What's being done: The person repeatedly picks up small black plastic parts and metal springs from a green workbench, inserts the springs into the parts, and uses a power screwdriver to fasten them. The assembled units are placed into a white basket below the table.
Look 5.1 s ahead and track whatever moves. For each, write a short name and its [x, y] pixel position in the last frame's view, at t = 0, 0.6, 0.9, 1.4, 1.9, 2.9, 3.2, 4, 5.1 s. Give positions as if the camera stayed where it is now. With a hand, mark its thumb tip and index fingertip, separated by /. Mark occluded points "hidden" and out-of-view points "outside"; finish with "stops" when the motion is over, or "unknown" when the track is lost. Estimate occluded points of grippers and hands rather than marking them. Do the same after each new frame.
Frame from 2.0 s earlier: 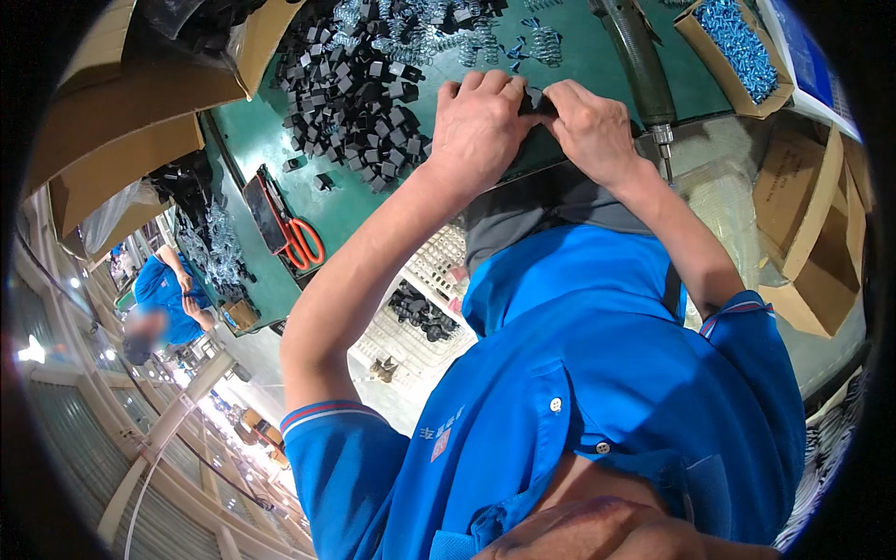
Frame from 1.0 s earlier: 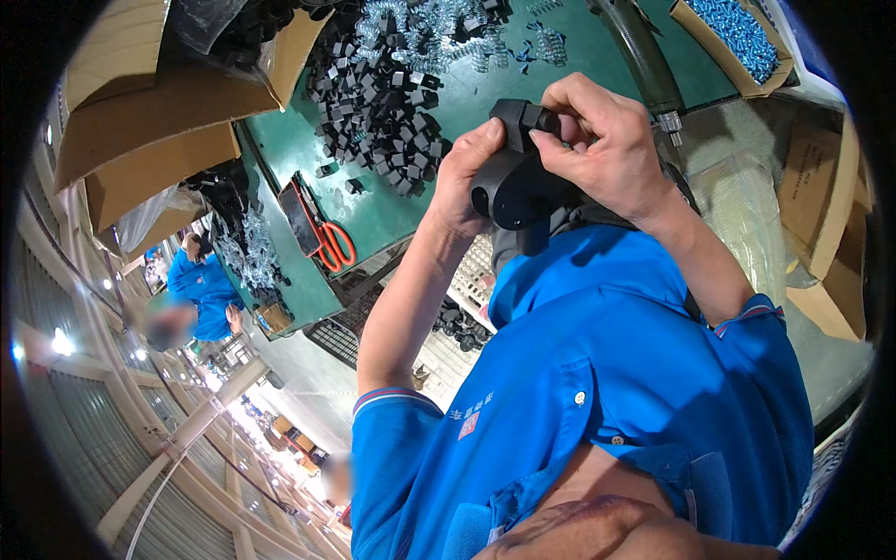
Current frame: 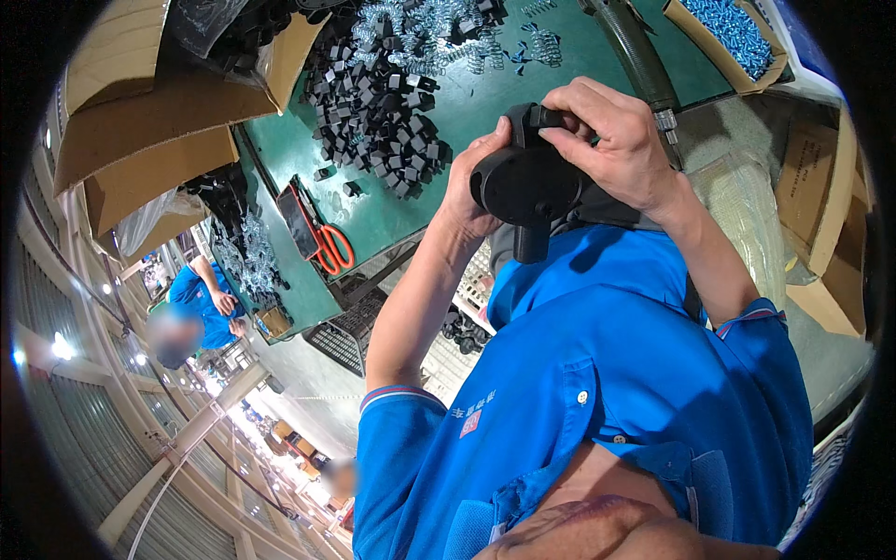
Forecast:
dark green power screwdriver: [637, 53] [637, 53] [637, 53] [637, 53] [637, 53] [637, 53] [628, 25] outside outside
round black plastic housing: [526, 179] [528, 181] [519, 145] [543, 140] [553, 140] [512, 132] [515, 127] stops
small black plastic cap: [552, 119] [550, 126] [545, 116] [542, 111] [551, 108] [565, 100] [569, 97] [575, 93] hidden
left hand: [494, 116]/[542, 124] [505, 122]/[538, 132] [528, 122]/[518, 102] [549, 135]/[534, 96] [555, 126]/[532, 89] [563, 128]/[554, 99] [567, 122]/[556, 93] [574, 111]/[559, 90] [576, 110]/[559, 94]
right hand: [552, 131]/[550, 111] [551, 137]/[555, 120] [543, 127]/[544, 108] [569, 110]/[552, 99] [576, 111]/[559, 95] [607, 80]/[613, 43] [618, 59]/[641, 3] outside outside

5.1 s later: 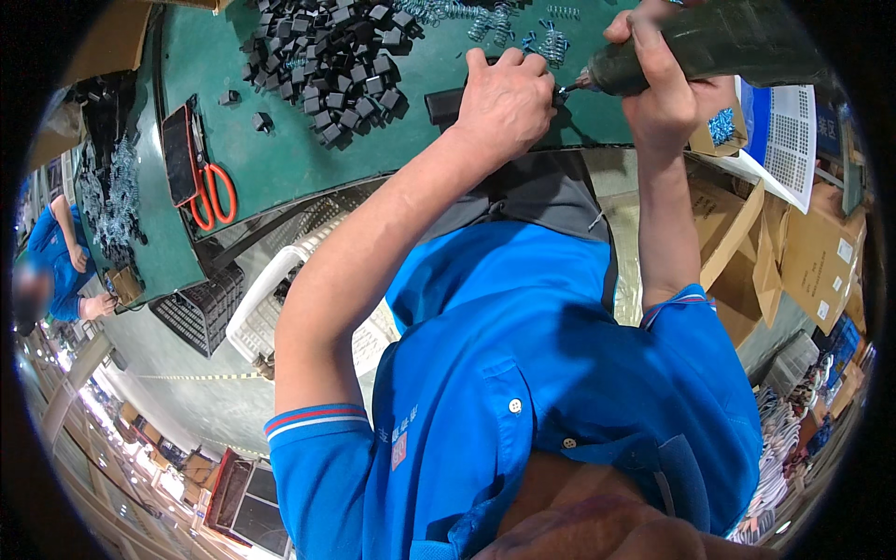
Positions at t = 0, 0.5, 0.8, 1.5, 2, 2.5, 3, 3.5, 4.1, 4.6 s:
dark green power screwdriver: [707, 46] [710, 54] [710, 49] [708, 58] [705, 56] [697, 41] [625, 42] stops
round black plastic housing: [483, 104] [485, 105] [485, 106] [483, 106] [484, 105] [484, 98] [472, 124] hidden hidden hidden
left hand: [546, 112]/[537, 92] [545, 113]/[536, 94] [545, 114]/[536, 96] [545, 115]/[537, 95] [545, 112]/[537, 93] [544, 115]/[542, 93] [537, 132]/[538, 99] [309, 218]/[283, 195] outside [477, 102]/[506, 96]
right hand: [657, 27]/[655, 7] [663, 31]/[667, 13] [673, 25]/[674, 2] [670, 30]/[668, 14] [633, 44]/[657, 1] [642, 94]/outside [649, 50]/[661, 27] [711, 100]/[720, 106] [662, 192]/[659, 196] [632, 169]/[634, 175]

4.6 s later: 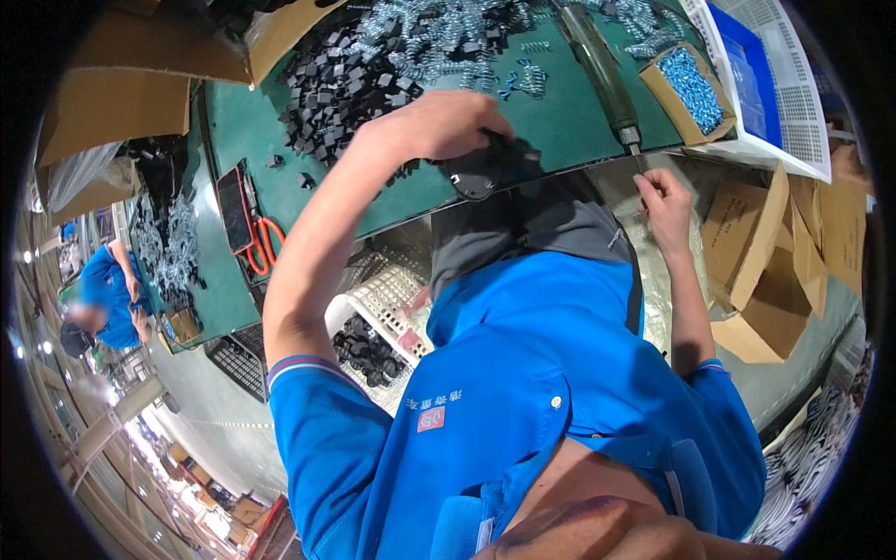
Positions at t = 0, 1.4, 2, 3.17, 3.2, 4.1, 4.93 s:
round black plastic housing: [479, 165] [488, 136] [487, 135] [492, 135] [492, 135] [508, 177] [520, 196]
small black plastic cap: hidden hidden [423, 76] [475, 98] [473, 99] hidden [544, 144]
left hand: [476, 146]/[502, 136] [446, 125]/[440, 113] [473, 149]/[438, 124] [473, 125]/[451, 112] [473, 125]/[451, 112] [476, 144]/[476, 128] [445, 135]/[465, 108]
right hand: [636, 179]/[640, 184] [540, 81]/[543, 75] [428, 82]/[414, 66] [477, 105]/[470, 90] [475, 108]/[467, 92] [501, 136]/[508, 113] [539, 173]/[555, 142]

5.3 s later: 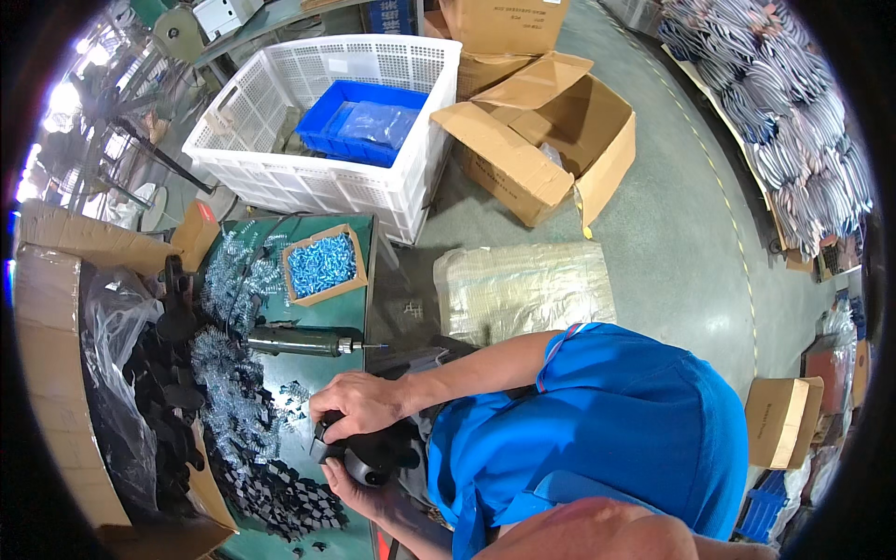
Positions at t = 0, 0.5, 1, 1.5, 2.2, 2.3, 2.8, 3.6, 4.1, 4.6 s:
dark green power screwdriver: [297, 340] [297, 340] [297, 340] [297, 340] [297, 340] [300, 337] [234, 425] [244, 409] [236, 420] [287, 327]
round black plastic housing: [361, 455] [361, 462] [361, 470] [339, 428] [337, 446] [338, 445] [338, 440] stops
small black plastic cap: [326, 427] [334, 428] [337, 437] [333, 407] [335, 402] [334, 400] [335, 396] hidden hidden [332, 394]
left hand: [319, 464]/[325, 437] [334, 454]/[329, 425] [332, 460]/[336, 432] [342, 417]/[314, 410] [348, 414]/[327, 408] [346, 412]/[325, 406] [347, 408]/[327, 404] [341, 406]/[332, 407] [344, 405]/[332, 404] [346, 407]/[326, 402]
right hand: [332, 441]/[322, 427] [344, 437]/[335, 426] [352, 442]/[341, 434] [340, 394]/[326, 399] [322, 347]/[297, 306] [316, 342]/[297, 308] [250, 401]/[214, 368] [269, 411]/[236, 382] [286, 416]/[240, 421] [314, 322]/[299, 295]

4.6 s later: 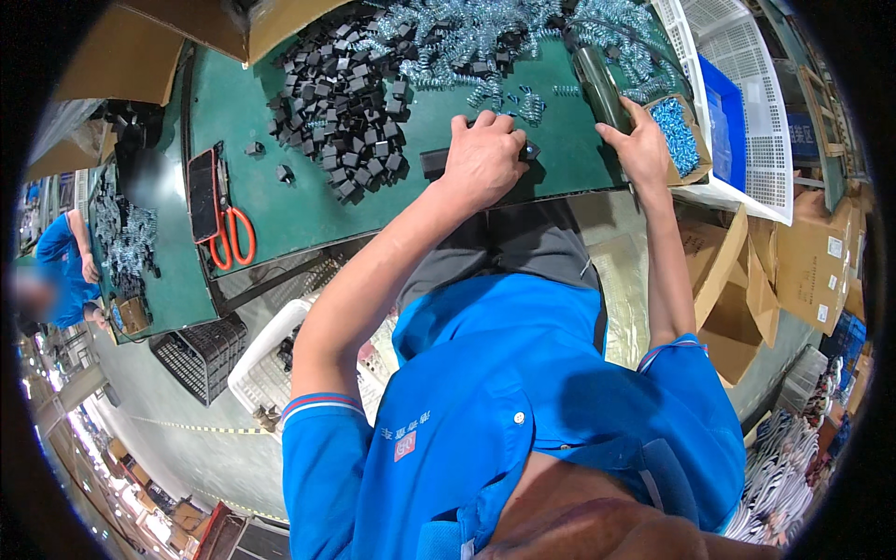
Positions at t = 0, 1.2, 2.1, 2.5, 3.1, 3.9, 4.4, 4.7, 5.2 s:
round black plastic housing: hidden outside [500, 165] [484, 164] [485, 151] [485, 151] [485, 151] [485, 151] [495, 149]
small black plastic cap: hidden hidden hidden hidden hidden [456, 110] [487, 114] [496, 121] [513, 107]
left hand: [518, 170]/[517, 144] [350, 5]/[336, 1] [504, 187]/[473, 171] [489, 209]/[486, 164] [443, 127]/[448, 109] [457, 124]/[435, 76] [482, 134]/[433, 49] [486, 139]/[448, 60] [496, 143]/[464, 105]
right hand: [603, 123]/[621, 101] [694, 150]/[692, 149] [621, 218]/[625, 206] [617, 220]/[619, 206] [648, 160]/[654, 144] [498, 115]/[496, 102] [501, 125]/[489, 101] [496, 137]/[496, 116] [517, 114]/[513, 92]

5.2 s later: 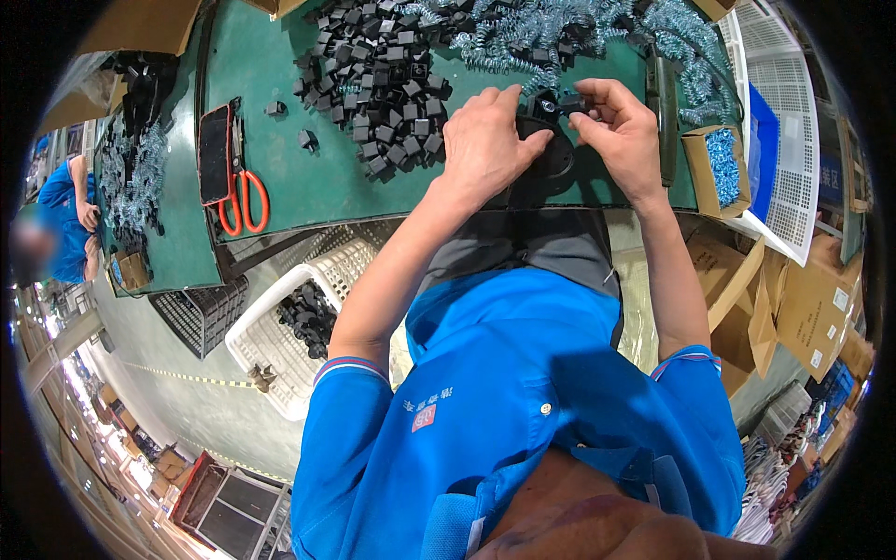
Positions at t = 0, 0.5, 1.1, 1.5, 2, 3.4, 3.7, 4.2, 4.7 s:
dark green power screwdriver: [664, 115] [664, 115] [664, 115] [664, 115] [664, 115] [718, 126] [706, 118] [705, 119] [695, 109]
round black plastic housing: [546, 147] [549, 150] [543, 220] [531, 224] [551, 184] [508, 163] stops
small black plastic cap: [571, 105] [561, 108] [554, 159] [560, 174] [552, 155] [572, 154] hidden hidden hidden
left hand: [545, 139]/[516, 91] [548, 123]/[539, 117] [517, 178]/[535, 164] [530, 180]/[537, 177] [550, 176]/[552, 143] [561, 169]/[562, 145] stops
right hand: [574, 114]/[574, 89] [558, 107]/[565, 86] [558, 174]/[566, 152] [556, 194]/[561, 168] [575, 170]/[571, 158] [688, 110]/[683, 94] [675, 103]/[672, 86] [640, 117]/[658, 89] [624, 147]/[606, 66]

